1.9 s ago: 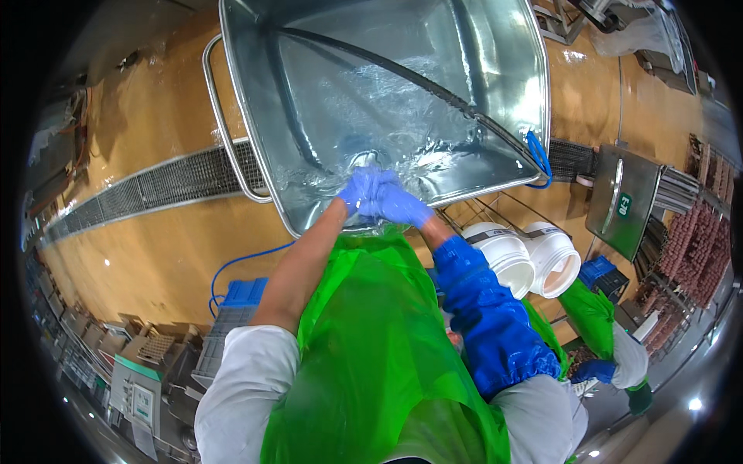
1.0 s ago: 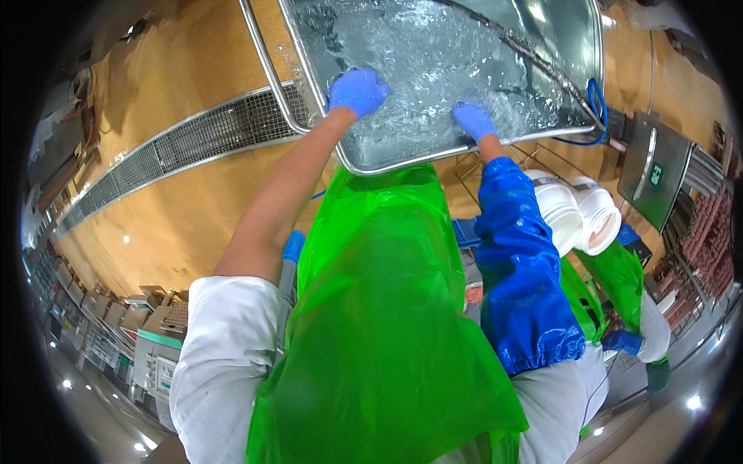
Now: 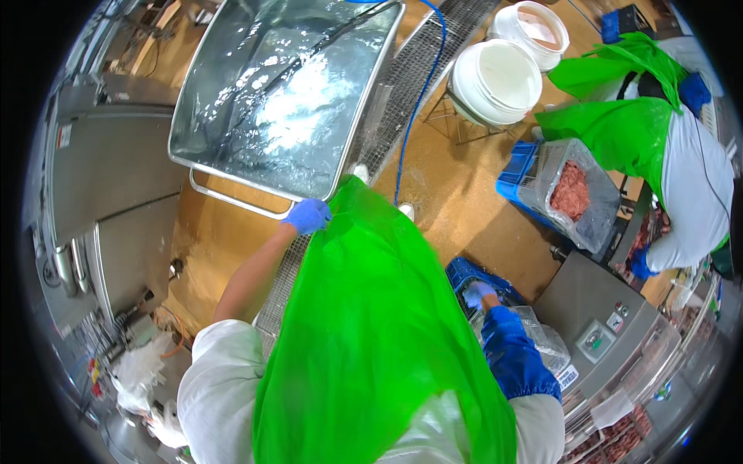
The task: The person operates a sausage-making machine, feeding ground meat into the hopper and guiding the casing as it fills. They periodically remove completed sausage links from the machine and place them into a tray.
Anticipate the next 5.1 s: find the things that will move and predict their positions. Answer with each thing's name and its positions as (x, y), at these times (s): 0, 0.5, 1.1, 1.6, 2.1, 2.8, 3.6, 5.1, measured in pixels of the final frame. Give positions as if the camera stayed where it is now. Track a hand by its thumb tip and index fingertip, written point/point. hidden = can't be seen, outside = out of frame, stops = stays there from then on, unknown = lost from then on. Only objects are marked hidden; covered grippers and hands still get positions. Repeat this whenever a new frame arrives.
left hand: (331, 212)/(325, 217) (321, 149)/(328, 163) (451, 276)/(463, 266) (530, 226)/(527, 221) (596, 331)/(597, 328) (593, 328)/(596, 321) (594, 327)/(597, 322) (584, 360)/(575, 357)
right hand: (458, 291)/(464, 299) (431, 261)/(438, 267) (485, 274)/(481, 274) (546, 301)/(538, 300) (551, 367)/(546, 364) (496, 422)/(492, 427) (496, 423)/(493, 427) (560, 386)/(562, 380)

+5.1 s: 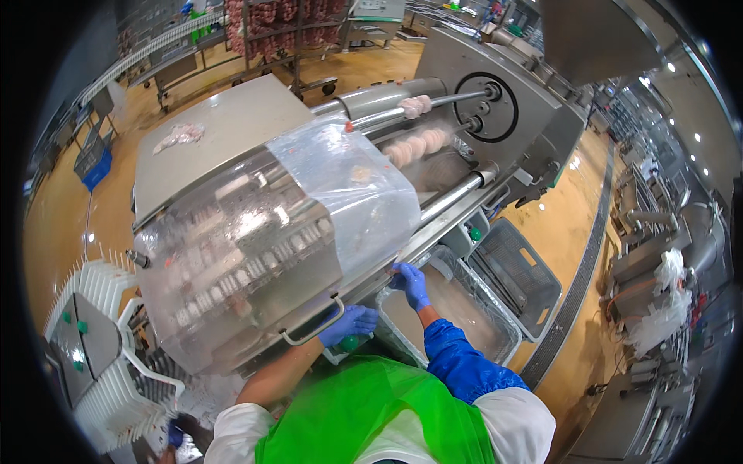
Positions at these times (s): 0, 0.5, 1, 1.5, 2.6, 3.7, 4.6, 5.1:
long bunch of pink sausage casing: (416, 146) (416, 146) (410, 148) (407, 151) stops
left hand: (363, 307)/(375, 317) (365, 290)/(373, 298) (344, 317)/(344, 333) (323, 340)/(320, 343) (331, 337)/(329, 346) (349, 351)/(342, 350) stops
right hand: (402, 266)/(392, 268) (395, 304)/(386, 296) (394, 165)/(388, 157) (411, 161)/(406, 159) (430, 148)/(426, 146) (409, 187)/(402, 182) stops

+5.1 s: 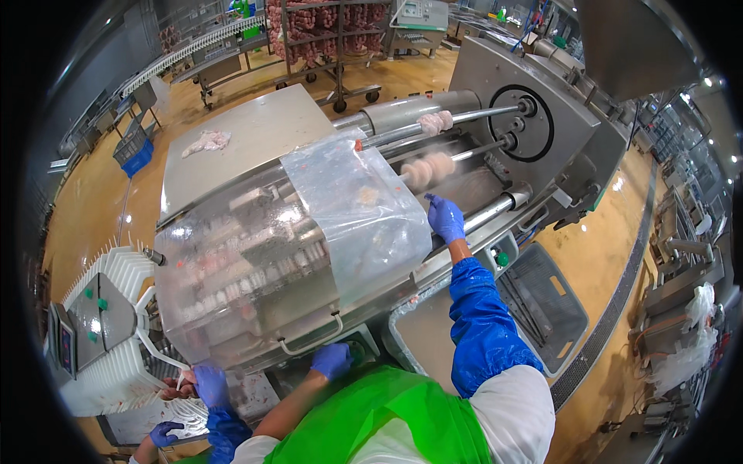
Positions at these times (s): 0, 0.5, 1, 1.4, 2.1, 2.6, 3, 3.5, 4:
left hand: (352, 362)/(347, 359) (350, 362)/(345, 359) (350, 360)/(347, 360) (353, 360)/(347, 359) (355, 356)/(352, 356) (228, 407)/(240, 392) (252, 394)/(254, 386) (230, 361)/(232, 356) (279, 294)/(278, 286)
right hand: (433, 205)/(427, 197) (425, 200)/(418, 194) (424, 187)/(418, 189) (428, 184)/(422, 183) (434, 200)/(433, 196) (437, 205)/(439, 200) (435, 218)/(438, 213) (452, 164)/(459, 145) (431, 120)/(432, 117)

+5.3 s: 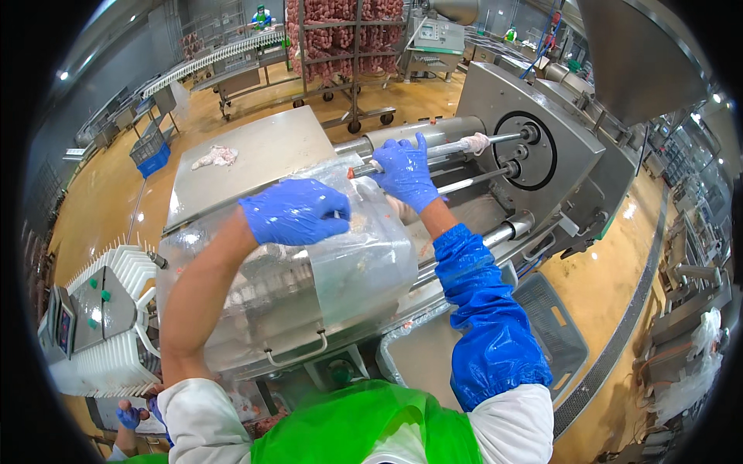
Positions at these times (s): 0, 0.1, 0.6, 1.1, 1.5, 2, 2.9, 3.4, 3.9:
small bunch of pale sausage casing: (475, 144) (474, 143) (476, 141) (462, 146) (382, 166) (327, 196) (217, 230) (303, 203) (319, 203)
left hand: (339, 228)/(337, 219) (338, 230)/(335, 222) (390, 164)/(385, 163) (439, 159)/(437, 157) (359, 181)/(367, 176) (319, 210)/(313, 218) (193, 220)/(193, 239) (310, 194)/(307, 207) (324, 195)/(322, 209)
right hand: (391, 165)/(390, 155) (414, 157)/(412, 151) (421, 163)/(427, 148) (463, 162)/(463, 127) (390, 177)/(388, 153) (372, 180)/(381, 158) (393, 167)/(402, 153) (398, 166)/(401, 153) (410, 165)/(414, 149)

